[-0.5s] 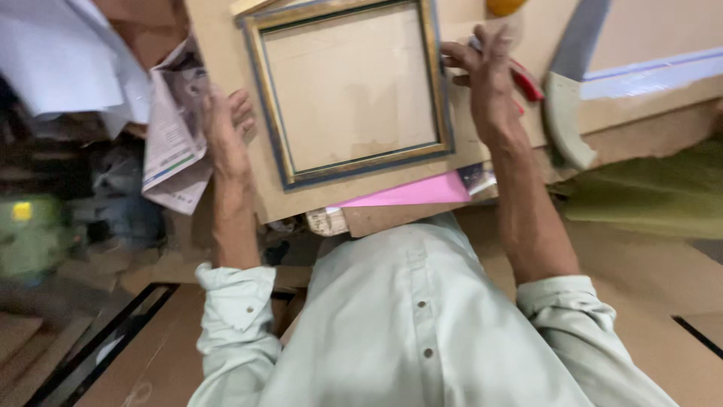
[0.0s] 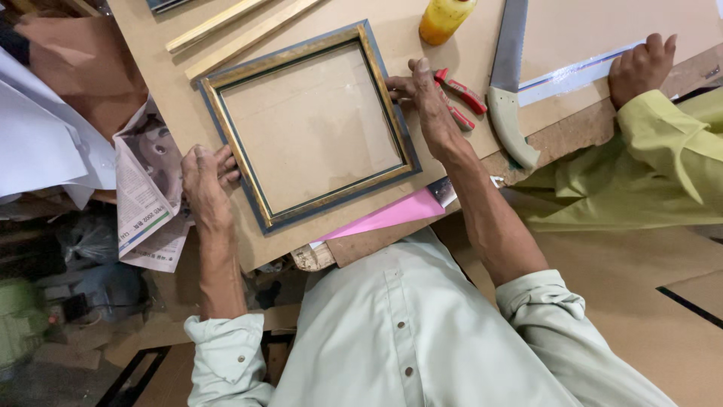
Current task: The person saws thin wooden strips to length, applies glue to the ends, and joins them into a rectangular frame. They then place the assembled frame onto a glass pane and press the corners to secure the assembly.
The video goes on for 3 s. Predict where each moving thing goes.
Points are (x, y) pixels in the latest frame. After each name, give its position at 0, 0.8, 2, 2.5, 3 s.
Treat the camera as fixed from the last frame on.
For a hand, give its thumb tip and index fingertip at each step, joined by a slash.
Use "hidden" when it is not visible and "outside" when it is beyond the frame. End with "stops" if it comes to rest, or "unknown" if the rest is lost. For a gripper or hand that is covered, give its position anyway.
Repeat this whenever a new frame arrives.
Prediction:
thin wooden strip: (253, 36) (209, 69) (155, 47) hidden hidden
left hand: (199, 152)/(209, 145) (268, 52)/(272, 52) (268, 172)/(244, 138) unknown
right hand: (426, 69)/(415, 65) (401, 183)/(408, 119) (417, 259)/(404, 233) outside outside

